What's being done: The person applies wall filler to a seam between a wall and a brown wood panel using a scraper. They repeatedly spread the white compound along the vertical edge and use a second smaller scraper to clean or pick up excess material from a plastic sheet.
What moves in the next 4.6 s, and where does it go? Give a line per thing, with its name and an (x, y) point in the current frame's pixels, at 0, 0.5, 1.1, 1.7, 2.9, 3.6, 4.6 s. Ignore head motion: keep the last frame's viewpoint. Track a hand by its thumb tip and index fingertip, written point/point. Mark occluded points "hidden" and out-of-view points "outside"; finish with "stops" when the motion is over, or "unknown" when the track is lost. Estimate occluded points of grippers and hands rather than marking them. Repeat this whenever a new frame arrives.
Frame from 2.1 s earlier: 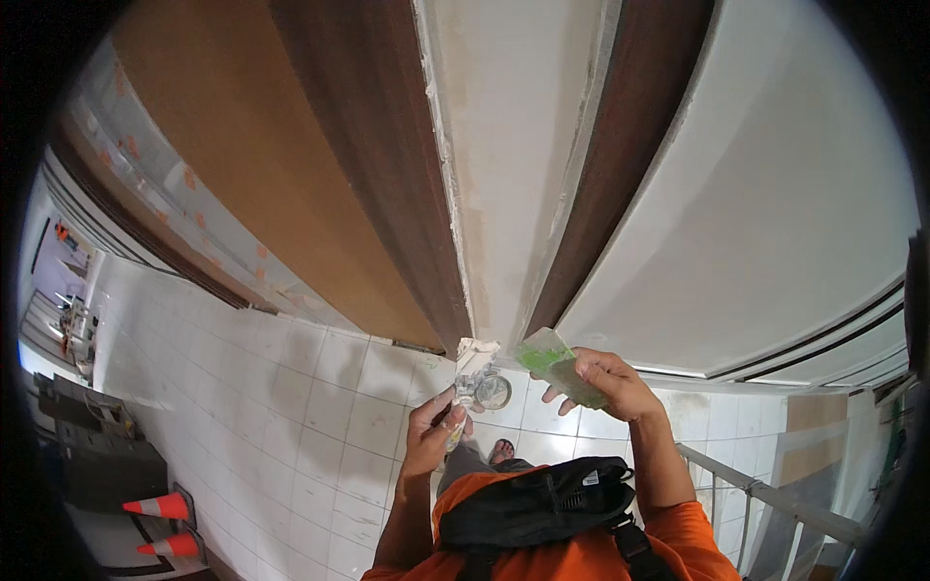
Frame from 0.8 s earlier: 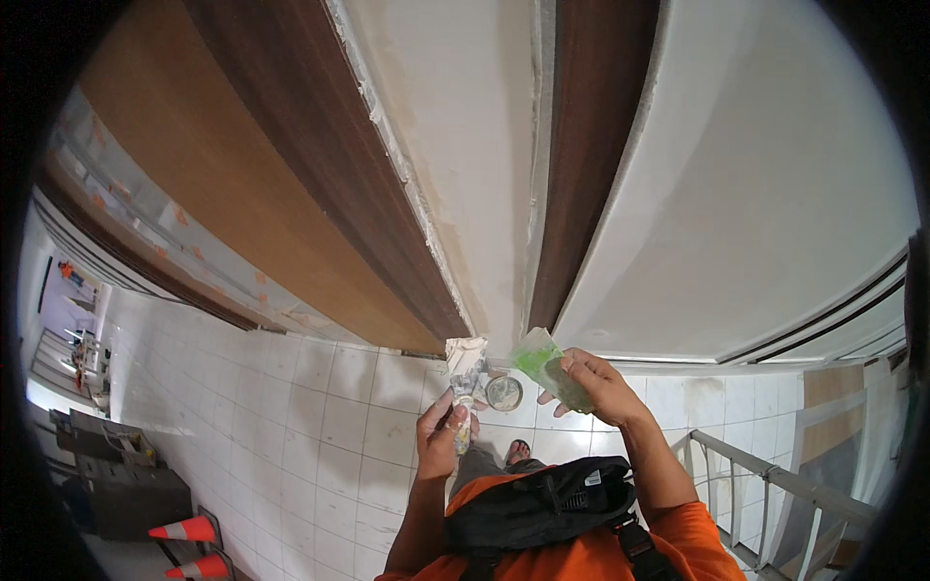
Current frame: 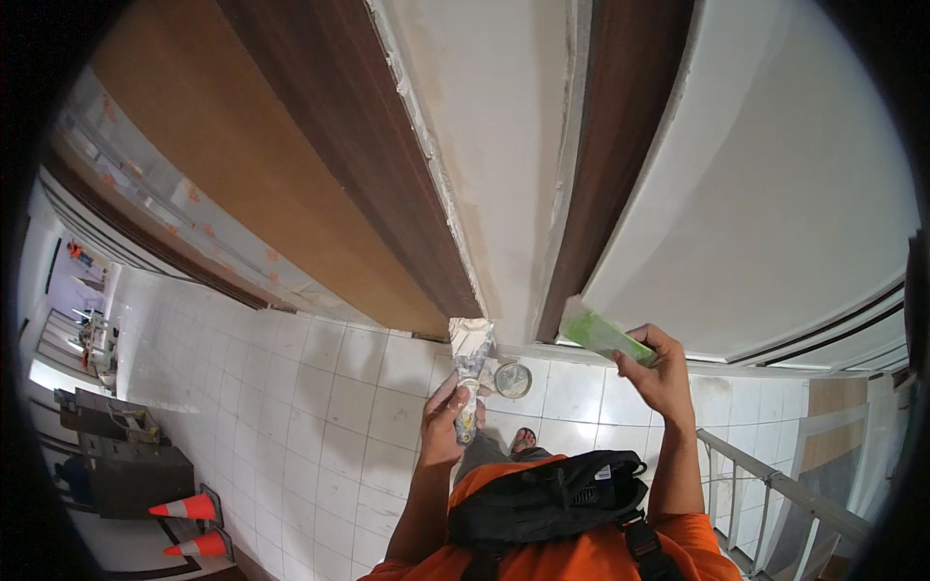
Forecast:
left hand: (463, 389)/(471, 368) (475, 396)/(486, 375) (472, 392)/(483, 375) (482, 398)/(492, 380) (466, 394)/(468, 377) (410, 363)/(423, 355) (392, 352)/(395, 331)
right hand: (617, 354)/(624, 349) (597, 332)/(601, 313) (596, 345)/(602, 332) (561, 353)/(558, 344) (547, 328)/(548, 317) (537, 316)/(535, 317) (436, 383)/(414, 363)

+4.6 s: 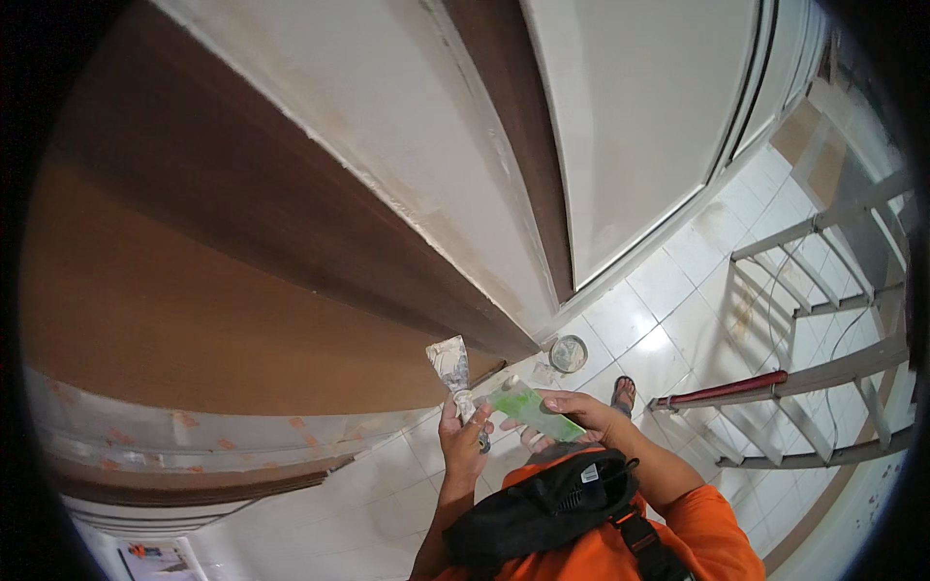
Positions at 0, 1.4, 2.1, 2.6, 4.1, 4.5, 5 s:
left hand: (485, 407)/(470, 389) (451, 421)/(438, 414) (454, 423)/(442, 416) (451, 425)/(441, 418) (455, 430)/(442, 419) (461, 426)/(448, 417) (461, 429)/(452, 421)
right hand: (551, 391)/(512, 397) (490, 217)/(509, 152) (499, 239)/(519, 178) (494, 209)/(516, 161) (498, 207)/(517, 165) (522, 231)/(536, 191) (523, 248)/(536, 214)

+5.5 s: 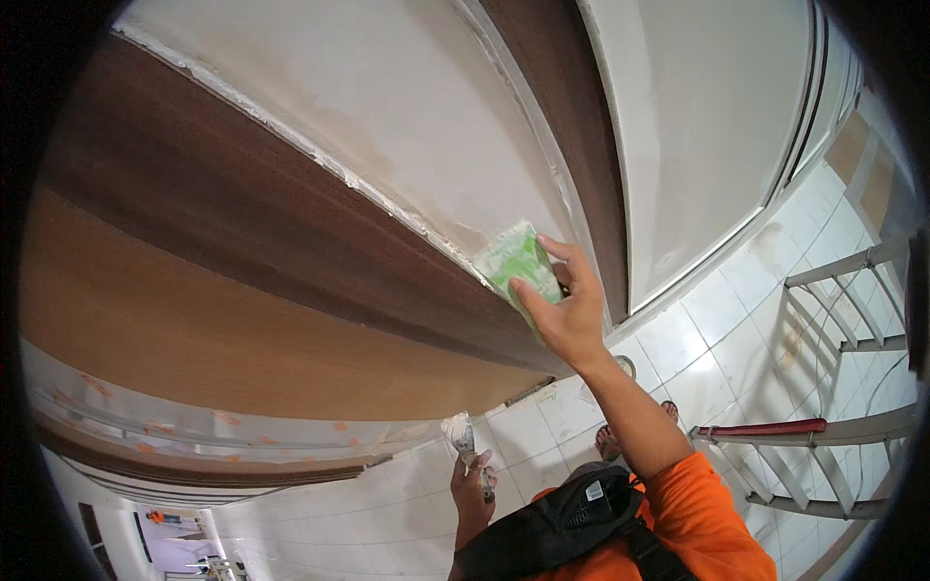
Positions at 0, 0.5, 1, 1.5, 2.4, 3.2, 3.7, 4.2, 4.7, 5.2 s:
left hand: (480, 459)/(475, 452) (485, 455)/(489, 446) (528, 451)/(540, 433) (524, 455)/(538, 435) (513, 441)/(523, 425) (513, 446)/(516, 420) (521, 445)/(519, 420) (530, 445)/(527, 423) (532, 443)/(527, 428) (577, 465)/(571, 452)
right hand: (518, 283)/(539, 241) (582, 371)/(589, 342) (615, 396)/(582, 398) (593, 421)/(579, 403) (609, 395)/(584, 402) (594, 390)/(577, 402) (588, 397)/(570, 405) (592, 398)/(572, 409) (630, 322)/(574, 326) (551, 250)/(497, 244)

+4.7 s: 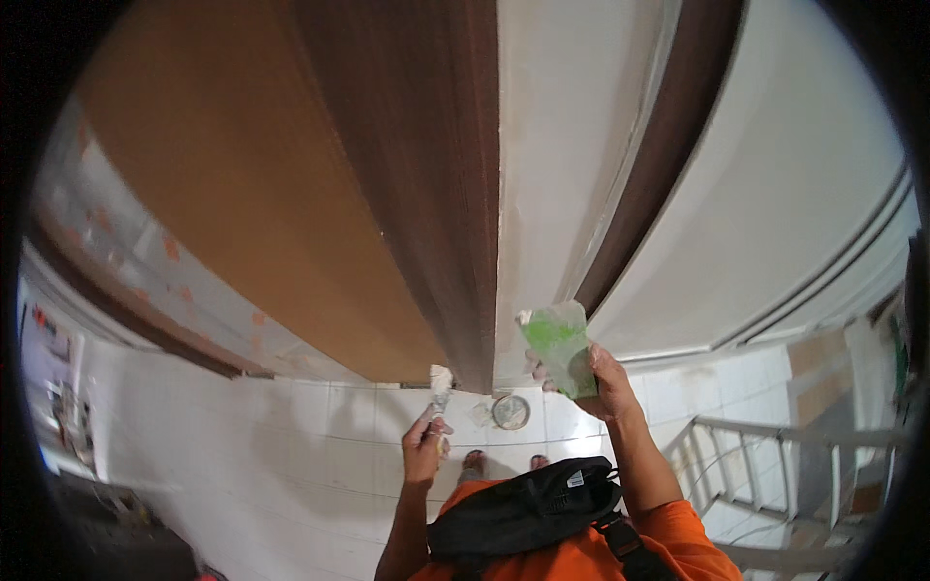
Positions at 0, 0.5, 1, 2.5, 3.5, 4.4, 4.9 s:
left hand: (440, 421)/(439, 407) (469, 460)/(466, 448) (486, 474)/(491, 470) (491, 485)/(491, 475) (491, 483)/(483, 472) stops
right hand: (600, 349)/(547, 334) (571, 268)/(544, 238) (561, 249)/(533, 229) (559, 252)/(532, 234) (545, 242)/(527, 231) (550, 257)/(527, 239) (556, 250)/(538, 231)

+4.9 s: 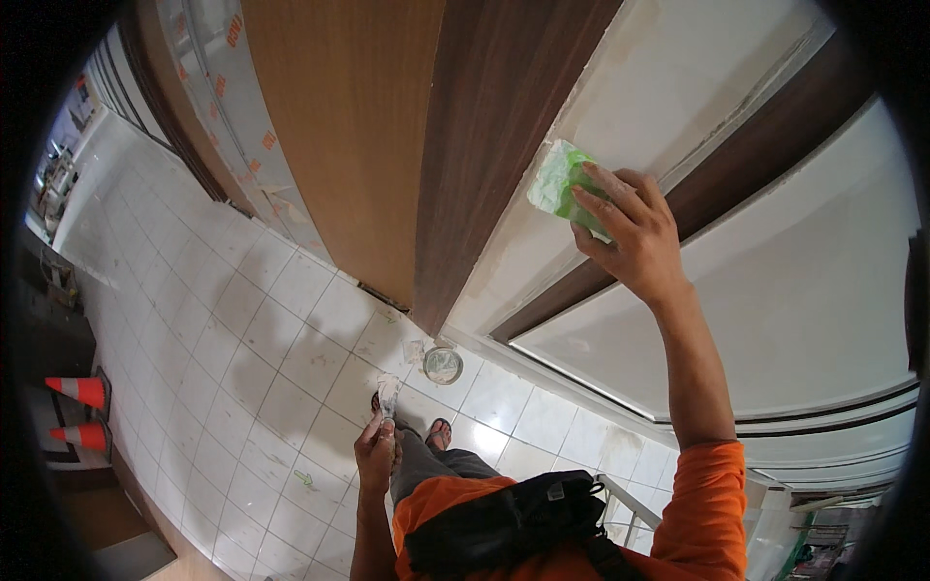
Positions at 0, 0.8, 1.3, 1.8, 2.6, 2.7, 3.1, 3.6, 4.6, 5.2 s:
left hand: (389, 425)/(386, 407) (388, 423)/(388, 406) (390, 423)/(387, 403) (386, 417)/(392, 409) (381, 414)/(384, 403) (381, 411)/(384, 399) (376, 380)/(386, 369) (383, 338)/(408, 336) (361, 324)/(385, 338) (355, 321)/(382, 334)
right hand: (587, 224)/(583, 192) (575, 235)/(566, 199) (571, 217)/(564, 184) (557, 239)/(549, 212) (552, 258)/(539, 227) (542, 285)/(532, 257) (577, 321)/(532, 303) (533, 356)/(498, 338) (469, 404)/(455, 369) (485, 397)/(460, 364)

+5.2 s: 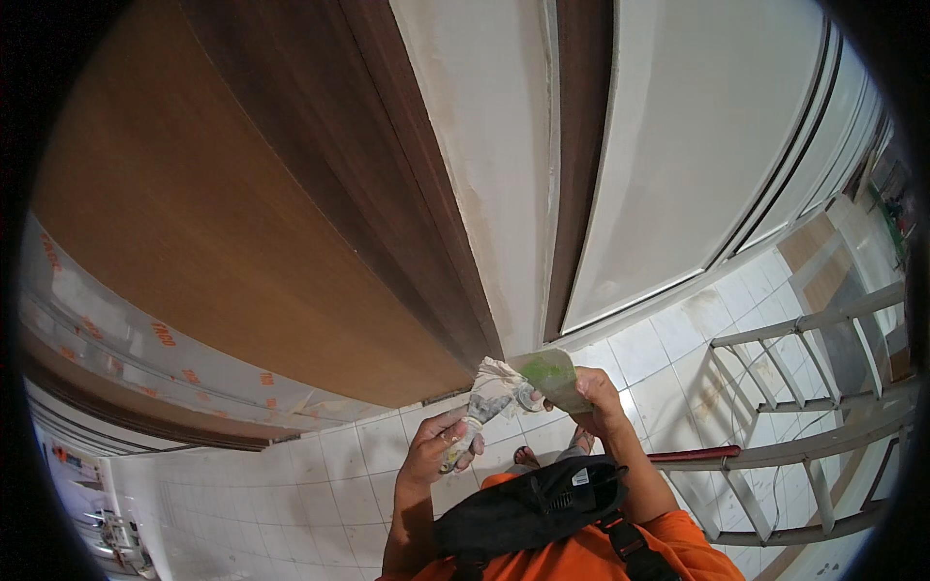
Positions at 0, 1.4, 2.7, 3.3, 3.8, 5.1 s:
left hand: (460, 423)/(482, 413) (436, 422)/(452, 421) (455, 426)/(457, 420) (469, 441)/(474, 435) (465, 454)/(470, 448) (524, 466)/(525, 453)
right hand: (580, 382)/(546, 380) (569, 382)/(554, 364) (571, 373)/(571, 369) (584, 359)/(587, 351) (509, 411)/(507, 396) (600, 403)/(598, 381)

